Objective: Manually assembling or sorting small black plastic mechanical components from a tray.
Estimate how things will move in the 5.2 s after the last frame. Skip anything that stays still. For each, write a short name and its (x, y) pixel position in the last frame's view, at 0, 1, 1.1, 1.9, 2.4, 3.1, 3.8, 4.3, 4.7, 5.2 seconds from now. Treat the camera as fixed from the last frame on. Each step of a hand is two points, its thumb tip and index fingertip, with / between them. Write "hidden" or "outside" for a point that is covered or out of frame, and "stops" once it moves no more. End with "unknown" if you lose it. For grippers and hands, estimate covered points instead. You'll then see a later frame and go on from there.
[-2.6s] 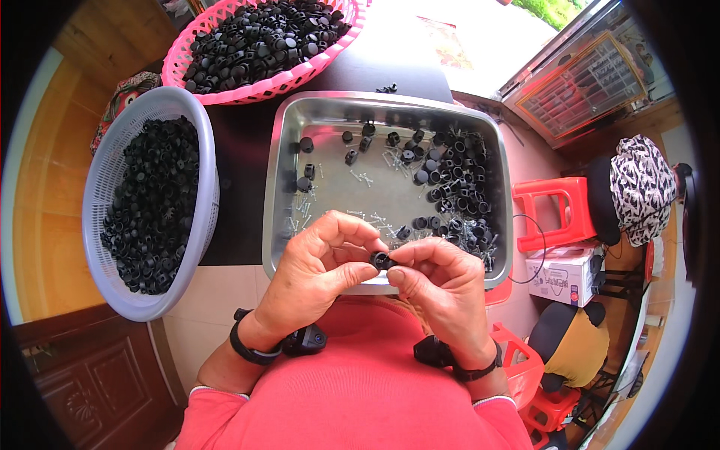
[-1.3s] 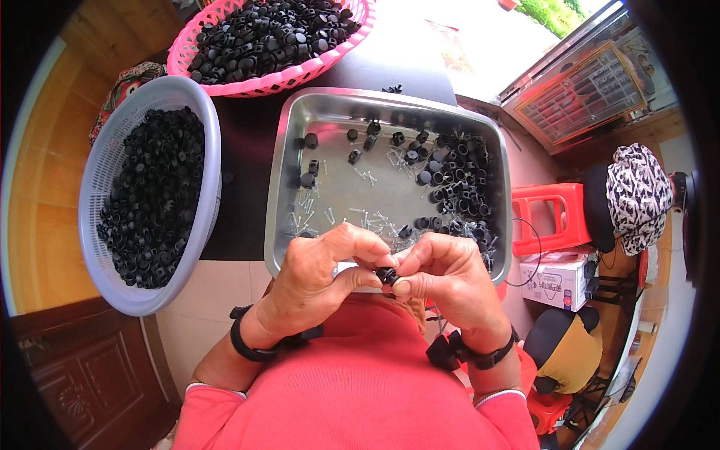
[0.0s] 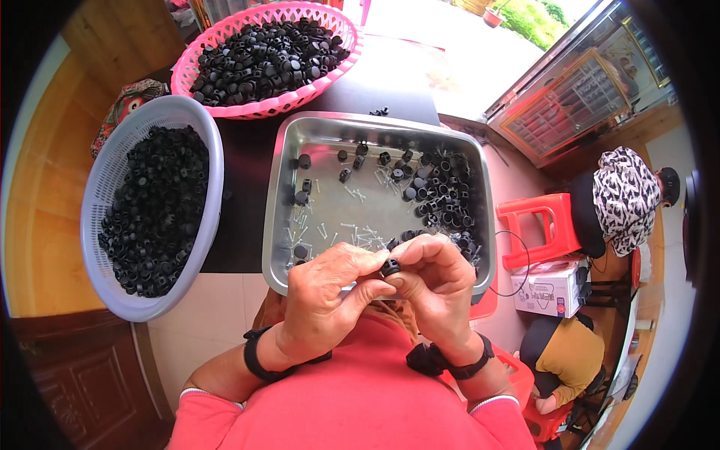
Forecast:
left hand: (387, 286)/(386, 255) (327, 262)/(325, 239) (328, 264)/(326, 240) (317, 253)/(320, 219) (311, 249)/(311, 221) (337, 268)/(338, 252) (372, 270)/(384, 251) (403, 272)/(408, 256) (398, 261)/(397, 255) (395, 258)/(396, 254)
right hand: (391, 276)/(403, 256) (436, 201)/(430, 159) (437, 206)/(430, 163) (373, 187)/(371, 145) (364, 272)/(343, 259) (453, 254)/(446, 235) (470, 263)/(471, 247) (458, 269)/(460, 251) (477, 253)/(483, 241) (472, 261)/(475, 249)

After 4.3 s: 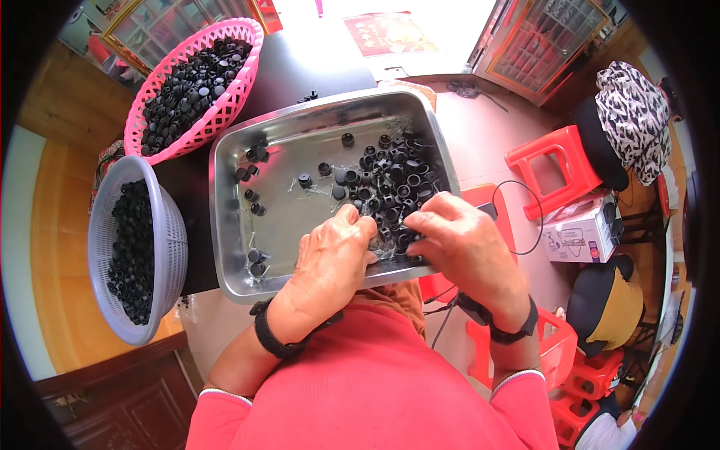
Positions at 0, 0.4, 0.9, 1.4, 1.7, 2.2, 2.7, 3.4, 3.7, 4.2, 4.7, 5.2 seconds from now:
small metal pin: hidden hidden hidden hidden hidden (284, 218) (253, 246) (282, 267) hidden hidden hidden (375, 248)
left hand: (368, 255)/(369, 237) (356, 246)/(352, 239) (348, 243)/(347, 239) (241, 257)/(238, 256) (256, 256)/(253, 252) (289, 224)/(294, 219) (256, 253)/(252, 249) (281, 271)/(274, 264) (296, 274)/(290, 269) (294, 278)/(286, 273) (280, 280)/(273, 271) (317, 264)/(313, 247)
right hand: (426, 241)/(417, 220) (444, 219)/(444, 203) (441, 228)/(438, 214) (441, 241)/(437, 225) (436, 257)/(432, 237) (436, 259)/(435, 244) (394, 264)/(388, 252) (311, 257)/(300, 237) (281, 165)/(274, 153) (294, 191)/(291, 181) (299, 301)/(297, 288) (384, 256)/(385, 250)

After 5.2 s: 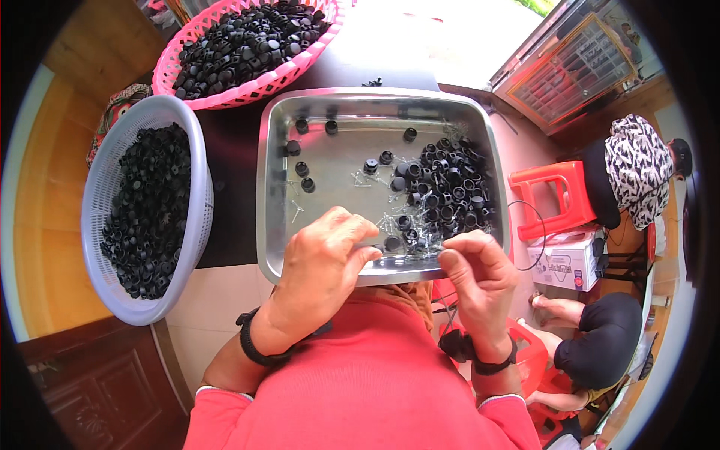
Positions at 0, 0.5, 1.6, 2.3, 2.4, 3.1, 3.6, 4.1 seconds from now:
black plastic round cap: (391, 243) (391, 243) hidden hidden hidden hidden (401, 243) (380, 253)
small black plastic insert: hidden (385, 232) (369, 242) (423, 261) (431, 261) (494, 253) (462, 254) (403, 251)
small metal pin: (438, 244) (442, 250) (378, 239) (425, 265) (432, 267) (492, 245) (454, 258) hidden
left hand: (371, 252)/(371, 234) (385, 239)/(384, 229) (362, 250)/(368, 235) (410, 262)/(411, 245) (420, 264)/(421, 248) (390, 237)/(397, 216) (402, 255)/(406, 234) (378, 269)/(388, 239)
right hand: (446, 253)/(447, 248) (448, 258)/(455, 250) (381, 258)/(382, 234) (425, 269)/(432, 252) (433, 272)/(442, 254) (500, 262)/(500, 247) (465, 262)/(465, 243) (404, 259)/(409, 244)

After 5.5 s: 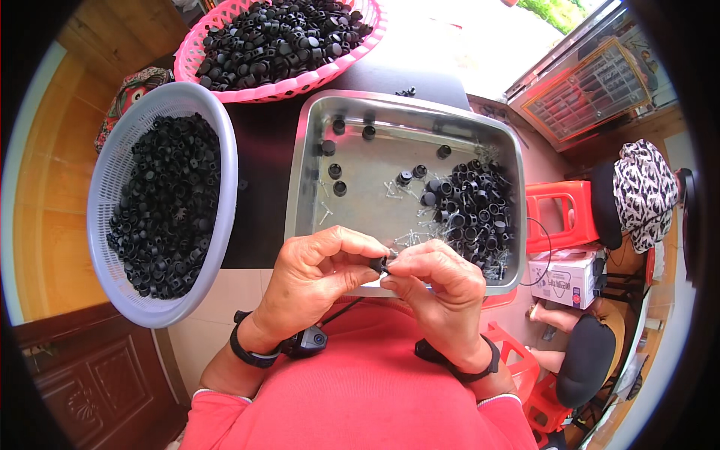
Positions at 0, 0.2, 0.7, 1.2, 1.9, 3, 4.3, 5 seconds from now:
black plastic round cap: (377, 264) (377, 264) (375, 258) (379, 267) (382, 271) (387, 271) stops
small black plastic insert: (386, 265) (387, 265) (389, 263) (387, 270) (392, 273) (394, 272) hidden (405, 275)
left hand: (372, 273)/(383, 253) (369, 267)/(374, 251) (366, 261)/(374, 245) (373, 274)/(377, 254) (377, 284)/(376, 254) (380, 280)/(380, 240) stops
right hand: (391, 277)/(396, 265) (391, 276)/(398, 263) (392, 274)/(397, 260) (389, 280)/(395, 265) (395, 283)/(398, 270) (398, 280)/(397, 266) (393, 286)/(399, 270) (410, 284)/(411, 274)

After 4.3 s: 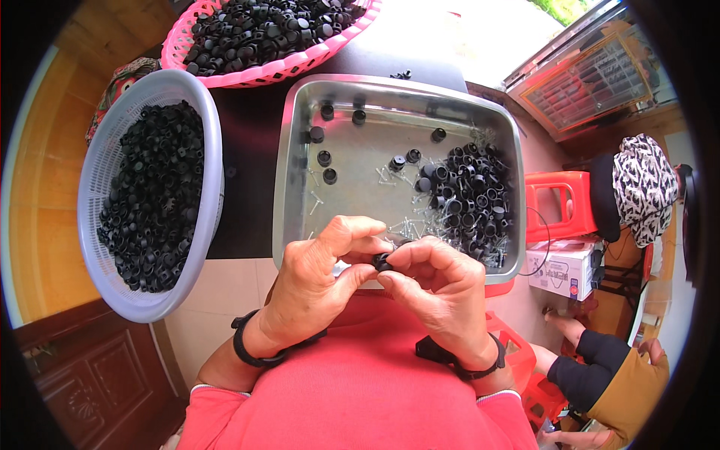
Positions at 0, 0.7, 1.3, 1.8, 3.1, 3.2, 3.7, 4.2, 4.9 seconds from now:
black plastic round cap: (381, 262) (384, 262) (385, 267) (386, 271) (389, 286) (391, 288) (396, 279) (400, 288) (398, 270)
small black plastic insert: hidden (399, 264) (394, 271) hidden hidden hidden (405, 279) hidden hidden
left hand: (369, 266)/(377, 227) (376, 271)/(377, 224) (374, 272)/(379, 228) (371, 269)/(391, 232) (383, 286)/(392, 269) (383, 290)/(391, 272) (387, 279)/(391, 249) (390, 289)/(396, 261) (390, 279)/(391, 248)
right hand: (387, 275)/(394, 258) (404, 273)/(406, 262) (402, 275)/(399, 267) (398, 276)/(397, 268) (399, 294)/(416, 267) (401, 293)/(417, 268) (413, 285)/(414, 268) (411, 295)/(414, 284) (410, 281)/(406, 258)

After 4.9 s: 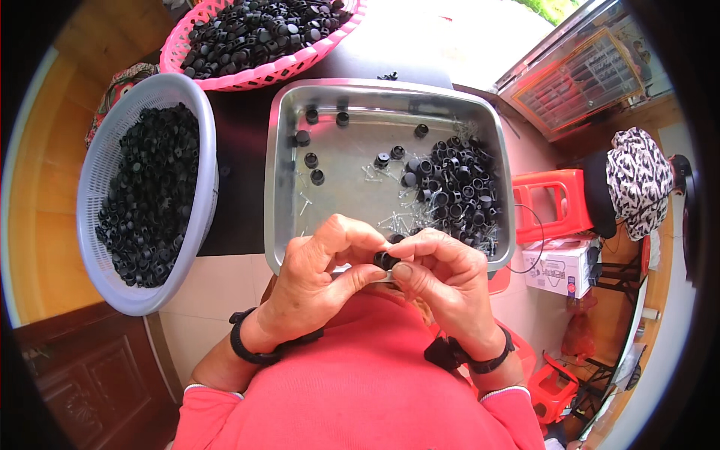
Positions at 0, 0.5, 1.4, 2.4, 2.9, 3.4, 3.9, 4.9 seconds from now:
black plastic round cap: (385, 261) (377, 236) (378, 234) (382, 241) (382, 244) (383, 245) (382, 243) (348, 236)
left hand: (377, 271)/(376, 239) (371, 243)/(372, 224) (371, 241)/(374, 223) (372, 247)/(357, 207) (376, 252)/(359, 213) (376, 253)/(363, 220) (374, 252)/(360, 221) (321, 215)/(345, 226)
right hand: (396, 272)/(392, 249) (394, 249)/(406, 232) (395, 243)/(401, 229) (398, 249)/(396, 238) (393, 253)/(395, 243) (393, 250)/(397, 239) (393, 242)/(399, 229) (360, 246)/(357, 228)

